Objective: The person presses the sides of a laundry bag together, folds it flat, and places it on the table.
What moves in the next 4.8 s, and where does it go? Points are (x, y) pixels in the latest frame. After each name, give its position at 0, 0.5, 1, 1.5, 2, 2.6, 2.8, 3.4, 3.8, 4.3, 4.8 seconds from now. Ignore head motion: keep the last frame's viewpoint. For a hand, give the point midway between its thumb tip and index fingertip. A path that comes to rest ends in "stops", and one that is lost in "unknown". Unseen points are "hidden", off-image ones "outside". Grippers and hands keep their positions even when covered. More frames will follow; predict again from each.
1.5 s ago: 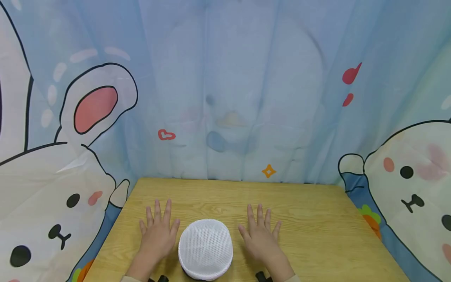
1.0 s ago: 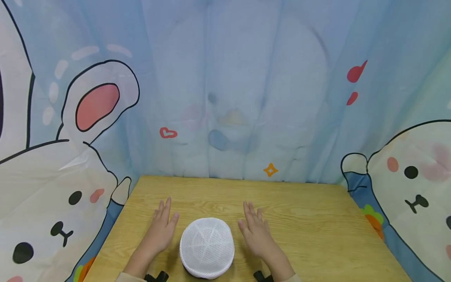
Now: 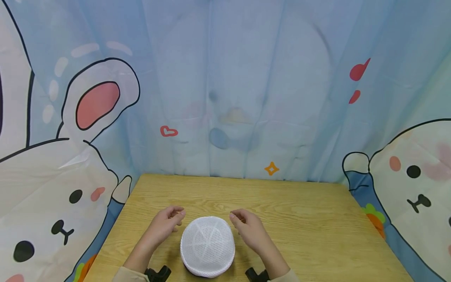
left hand: (200, 207) (202, 215) (207, 220) (209, 225) (209, 225) (211, 224) (211, 224) (210, 225) (207, 233) stops
right hand: (241, 211) (237, 218) (234, 221) (233, 223) (232, 223) (232, 224) (233, 225) (233, 224) (236, 227) (237, 236) (237, 233)

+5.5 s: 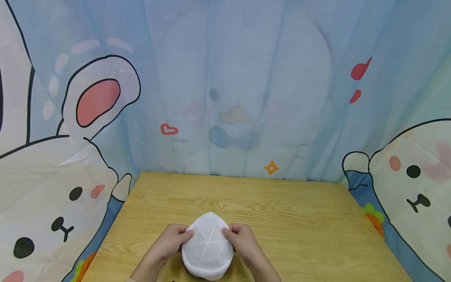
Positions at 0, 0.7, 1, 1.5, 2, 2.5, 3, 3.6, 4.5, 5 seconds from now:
left hand: (208, 233) (207, 238) (206, 242) (208, 242) (208, 239) (208, 239) (208, 239) (210, 251) (210, 245) (203, 232)
right hand: (235, 229) (237, 229) (238, 234) (235, 238) (233, 235) (233, 235) (236, 235) (231, 249) (230, 243) (238, 231)

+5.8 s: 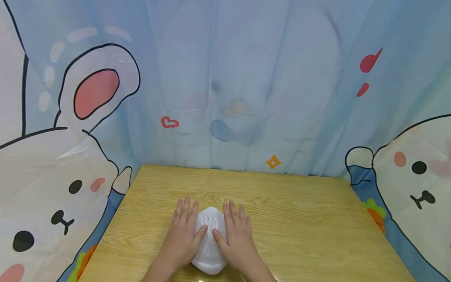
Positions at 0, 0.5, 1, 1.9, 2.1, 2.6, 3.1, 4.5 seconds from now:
white round mesh laundry bag: (210, 240) (210, 240) (210, 241) (209, 245) (209, 246) stops
left hand: (215, 211) (221, 216) (220, 219) (220, 222) (220, 223) unknown
right hand: (232, 214) (227, 219) (225, 221) (225, 225) (224, 225) (224, 226) (224, 227) (224, 231)

